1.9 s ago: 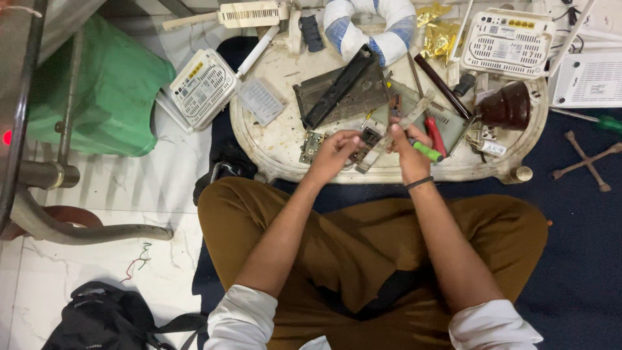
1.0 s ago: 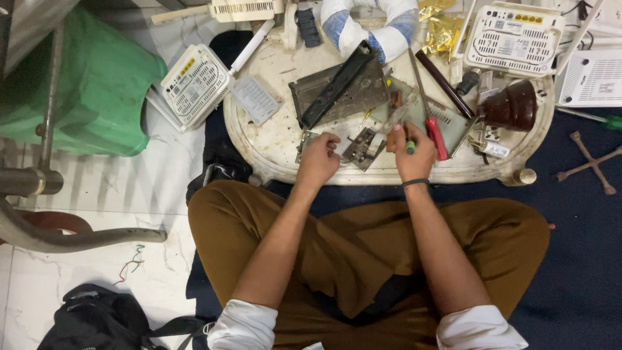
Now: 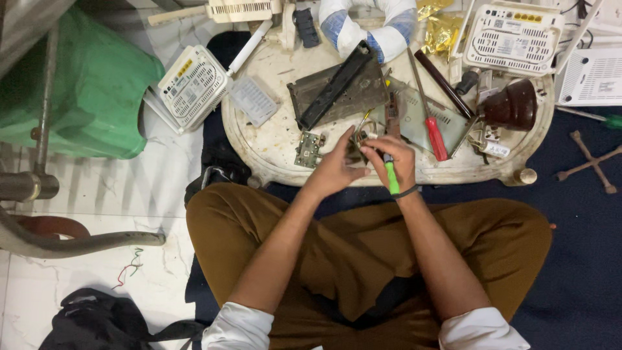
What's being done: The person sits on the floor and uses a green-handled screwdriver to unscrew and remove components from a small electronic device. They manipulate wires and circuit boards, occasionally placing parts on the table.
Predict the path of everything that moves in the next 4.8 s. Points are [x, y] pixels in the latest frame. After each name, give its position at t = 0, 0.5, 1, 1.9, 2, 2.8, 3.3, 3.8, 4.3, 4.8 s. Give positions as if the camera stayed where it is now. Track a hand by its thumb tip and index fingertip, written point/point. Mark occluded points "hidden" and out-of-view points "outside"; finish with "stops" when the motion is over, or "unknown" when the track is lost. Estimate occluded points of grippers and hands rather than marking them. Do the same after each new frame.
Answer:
green-handled screwdriver: [391, 173] [395, 166] [396, 161] [394, 165] [393, 168] [377, 180] stops
small circuit board with wires: [358, 149] [354, 147] [351, 146] [365, 135] [365, 133] [352, 132] stops
left hand: [371, 171]/[354, 125] [369, 164]/[350, 127] [366, 160]/[347, 125] [370, 152]/[347, 115] [350, 132]/[350, 127] [341, 131]/[359, 142] [340, 129]/[359, 144] [343, 132]/[358, 136] [340, 130]/[358, 143] [343, 134]/[354, 134]
right hand: [364, 148]/[367, 142] [366, 147]/[367, 141] [364, 145]/[365, 140] [370, 138]/[377, 139] [370, 139]/[377, 139] [359, 156]/[358, 150] stops

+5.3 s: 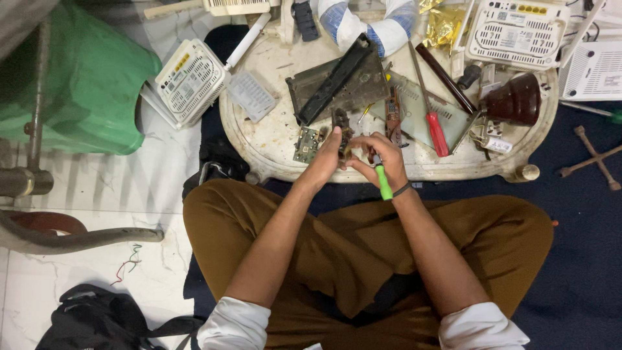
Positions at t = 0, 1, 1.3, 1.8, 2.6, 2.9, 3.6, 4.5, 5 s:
green-handled screwdriver: [382, 177] [413, 159] [411, 158] [416, 156] [400, 168] [394, 166] [404, 159] stops
left hand: [336, 129]/[350, 134] [343, 138]/[348, 141] [344, 143]/[350, 145] [349, 145]/[353, 146] [343, 143]/[346, 134] [341, 139]/[341, 126] [347, 141]/[352, 127] [342, 130]/[353, 127] [340, 128]/[353, 126]
right hand: [350, 163]/[355, 143] [376, 141]/[381, 131] [376, 140]/[376, 133] [383, 132]/[374, 130] [368, 152]/[364, 140] [364, 150]/[360, 142] [382, 129]/[376, 122] [369, 133]/[373, 129] [370, 135]/[374, 133]

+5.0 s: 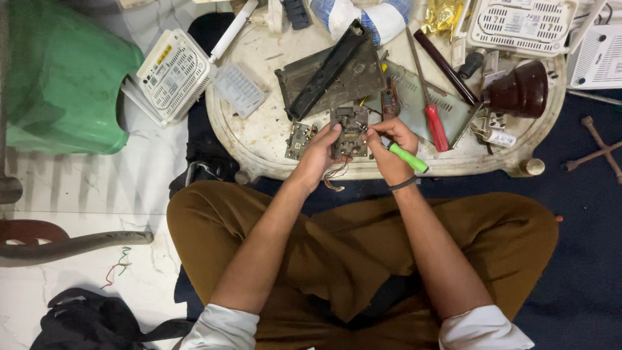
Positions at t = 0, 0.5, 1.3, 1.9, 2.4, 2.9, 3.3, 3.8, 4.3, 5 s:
green-handled screwdriver: [403, 156] [399, 159] [400, 157] [390, 160] [386, 162] [387, 165] [396, 165] [391, 169] [390, 164] [390, 157]
left hand: [337, 124]/[351, 121] [340, 126]/[353, 128] [337, 125]/[348, 123] [338, 123]/[347, 123] [339, 125]/[349, 122] [337, 124]/[346, 119] [347, 132]/[352, 126] stops

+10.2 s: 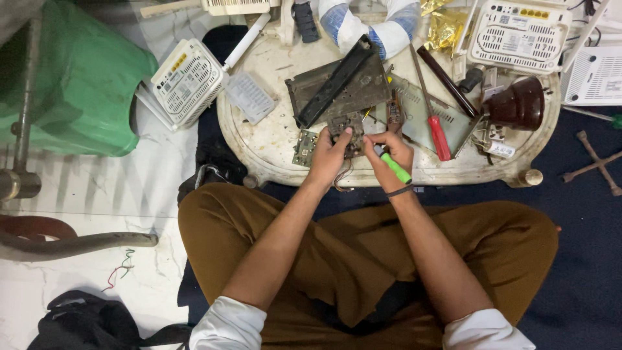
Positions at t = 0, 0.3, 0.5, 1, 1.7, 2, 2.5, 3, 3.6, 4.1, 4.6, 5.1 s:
green-handled screwdriver: [392, 164] [392, 165] [391, 165] [388, 167] [390, 163] [388, 168] [385, 168] [385, 167] [387, 164] [401, 158] [408, 150] [405, 147]
small circuit board with wires: [347, 134] [346, 129] [346, 128] [342, 126] [341, 124] [339, 127] [341, 125] stops
left hand: [347, 129]/[348, 127] [348, 128]/[349, 125] [354, 132]/[349, 127] [349, 129]/[343, 121] [346, 128]/[341, 122] [349, 130]/[342, 120] [348, 129]/[341, 120] [351, 130]/[343, 119] [349, 130]/[342, 120] [344, 125]/[345, 119] [350, 142]/[338, 121] [350, 144]/[339, 117]

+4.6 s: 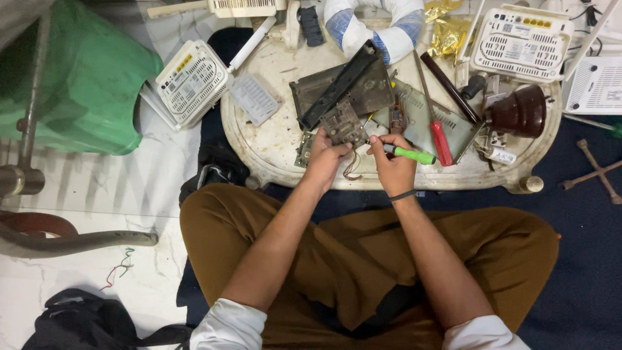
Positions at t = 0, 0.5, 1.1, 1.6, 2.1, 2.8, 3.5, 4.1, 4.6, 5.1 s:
green-handled screwdriver: [408, 154] [405, 151] [407, 148] [403, 152] [400, 153] [410, 160] [403, 159] [417, 160] [392, 179] [388, 188]
small circuit board with wires: [344, 126] [344, 126] [344, 124] [344, 124] [344, 124] [344, 126] [370, 129] [376, 128] [371, 129] [345, 140]
left hand: [350, 145]/[339, 124] [351, 147]/[340, 120] [351, 146]/[341, 122] [351, 146]/[340, 119] [352, 146]/[342, 119] [349, 141]/[341, 118] [354, 154]/[374, 125] [342, 137]/[343, 125] [335, 124]/[346, 129] [327, 128]/[348, 116]
right hand: [373, 138]/[376, 144] [370, 140]/[373, 144] [370, 138]/[373, 143] [366, 140]/[371, 145] [365, 144]/[369, 147] [381, 137]/[380, 136] [378, 142]/[383, 118] [392, 139]/[401, 117] [376, 148]/[391, 126] [368, 154]/[369, 136]

